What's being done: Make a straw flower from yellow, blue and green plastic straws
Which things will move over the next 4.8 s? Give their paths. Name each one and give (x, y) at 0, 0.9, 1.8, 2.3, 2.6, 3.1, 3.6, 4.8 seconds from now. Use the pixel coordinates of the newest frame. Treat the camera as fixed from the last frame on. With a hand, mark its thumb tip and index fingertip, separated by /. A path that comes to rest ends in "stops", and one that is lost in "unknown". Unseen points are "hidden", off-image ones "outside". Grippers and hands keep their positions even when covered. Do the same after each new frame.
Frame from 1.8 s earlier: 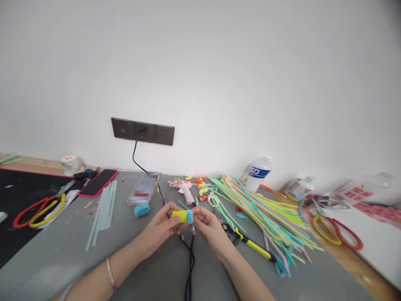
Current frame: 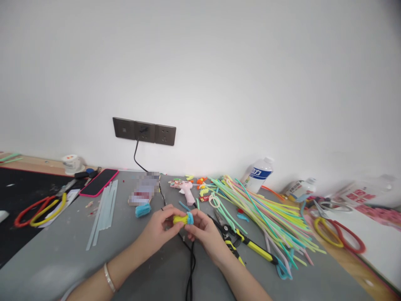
yellow and blue pipe-cleaner flower piece: (184, 219) (187, 218) (184, 221) (186, 221) (187, 220) (187, 218) (189, 222) (174, 201)
left hand: (183, 222)/(186, 219) (187, 234)/(187, 209) (183, 230)/(186, 212) (184, 231)/(182, 230) (184, 231)/(183, 225) (181, 228)/(183, 225) (184, 229)/(184, 227) (166, 202)/(165, 203)
right hand: (183, 226)/(187, 220) (188, 224)/(189, 224) (187, 226)/(186, 230) (189, 227)/(184, 228) (189, 225)/(183, 226) (197, 218)/(186, 231) (195, 220)/(187, 232) (183, 195)/(187, 193)

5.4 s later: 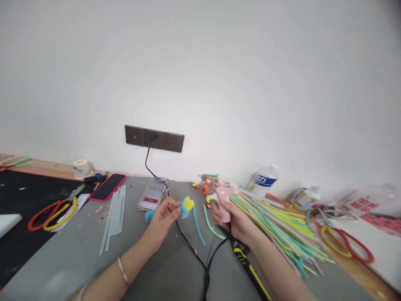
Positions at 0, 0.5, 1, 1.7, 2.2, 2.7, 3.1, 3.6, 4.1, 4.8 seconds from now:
yellow and blue pipe-cleaner flower piece: (187, 207) (189, 210) (190, 210) (191, 210) (191, 210) (187, 206) (188, 206) (191, 212) (195, 215) (208, 243)
pink hot glue gun: (222, 193) (233, 223) (231, 227) (230, 227) (230, 227) (232, 225) (241, 202) (198, 189) (192, 194) (195, 198)
left hand: (180, 208)/(178, 209) (182, 210)/(179, 212) (183, 215)/(181, 215) (184, 216)/(181, 216) (184, 215)/(180, 216) (180, 209)/(175, 212) (180, 208)/(177, 211) (185, 215)/(180, 217) (190, 218)/(184, 221) (203, 242)/(197, 241)
right hand: (219, 199)/(216, 206) (230, 234)/(220, 246) (229, 240)/(224, 260) (228, 240)/(214, 249) (227, 240)/(213, 247) (230, 238)/(215, 245) (240, 207)/(233, 224) (193, 187)/(195, 195) (193, 197)/(197, 202) (216, 239)/(208, 237)

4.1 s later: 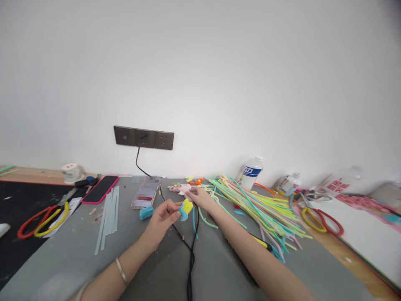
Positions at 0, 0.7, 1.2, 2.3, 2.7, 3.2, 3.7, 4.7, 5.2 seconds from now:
yellow and blue pipe-cleaner flower piece: (186, 208) (198, 231) (196, 230) (199, 226) (202, 231) (199, 226) (199, 231) (201, 241) (201, 241)
black and yellow pliers: (259, 242) (259, 242) (259, 242) (233, 231) (238, 235) (236, 240) (225, 231) stops
left hand: (181, 211)/(177, 214) (194, 231)/(189, 231) (194, 230)/(189, 230) (195, 229)/(191, 232) (198, 233)/(194, 237) (197, 227)/(190, 230) (192, 226)/(186, 229) (193, 233)/(189, 234) (192, 231)/(188, 233)
right hand: (186, 193)/(190, 197) (205, 227)/(198, 225) (200, 224)/(201, 229) (240, 256)/(244, 259) (249, 258)/(248, 262) (250, 273)/(243, 260) (240, 259)/(236, 253) (242, 259)/(236, 250) (243, 261)/(237, 252)

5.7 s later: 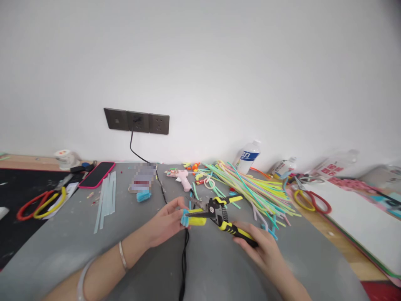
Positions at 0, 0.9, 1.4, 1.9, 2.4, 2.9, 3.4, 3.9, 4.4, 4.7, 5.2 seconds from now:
yellow and blue pipe-cleaner flower piece: (192, 219) (193, 222) (192, 219) (191, 219) (191, 219) (192, 215) (191, 215) (190, 216) (188, 204) (187, 201) (185, 199)
left hand: (184, 210)/(183, 212) (184, 212)/(182, 214) (183, 210)/(180, 213) (182, 212)/(180, 213) (183, 211)/(180, 213) (183, 210)/(180, 212) (182, 211)/(180, 212) (180, 213)/(178, 213) (180, 205)/(178, 206) stops
right hand: (236, 237)/(230, 227) (239, 238)/(232, 228) (238, 237)/(232, 228) (241, 237)/(235, 229) (242, 239)/(235, 229) (246, 239)/(237, 229) (251, 240)/(241, 227) (252, 239)/(242, 227) (243, 252)/(235, 236) (234, 253)/(230, 239) (234, 254)/(230, 240)

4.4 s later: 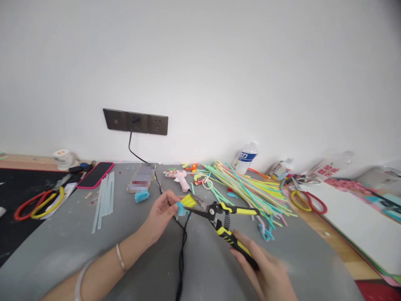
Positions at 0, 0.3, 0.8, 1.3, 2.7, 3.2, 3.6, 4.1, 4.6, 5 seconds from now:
yellow and blue pipe-cleaner flower piece: (185, 204) (185, 201) (183, 199) (182, 197) (197, 211) (201, 218) (199, 220) stops
black and yellow pliers: (219, 217) (217, 218) (216, 217) (215, 218) (230, 231) (233, 234) stops
left hand: (178, 205)/(176, 206) (177, 203)/(176, 202) (176, 203)/(174, 203) (176, 202)/(173, 204) (198, 222)/(198, 203) (199, 227)/(201, 211) (199, 229)/(200, 215) (200, 231)/(200, 214) (199, 225)/(197, 216) (197, 222)/(197, 215)
right hand: (239, 250)/(232, 236) (230, 252)/(226, 238) (231, 253)/(227, 239) (227, 253)/(224, 240) (246, 269)/(240, 254) (250, 267)/(244, 257) (248, 265)/(243, 258) (246, 264)/(239, 254) stops

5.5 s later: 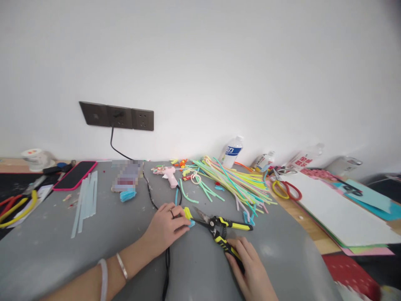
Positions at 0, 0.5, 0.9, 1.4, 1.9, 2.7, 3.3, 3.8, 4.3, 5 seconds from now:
black and yellow pliers: (218, 227) (218, 227) (220, 226) (218, 227) (220, 228) (221, 229) (238, 234) hidden hidden (223, 236)
right hand: (230, 252)/(224, 246) (230, 252)/(224, 247) (232, 252)/(225, 244) (231, 252)/(225, 245) (232, 254)/(226, 247) (234, 255)/(227, 247) (249, 261)/(242, 238) unknown

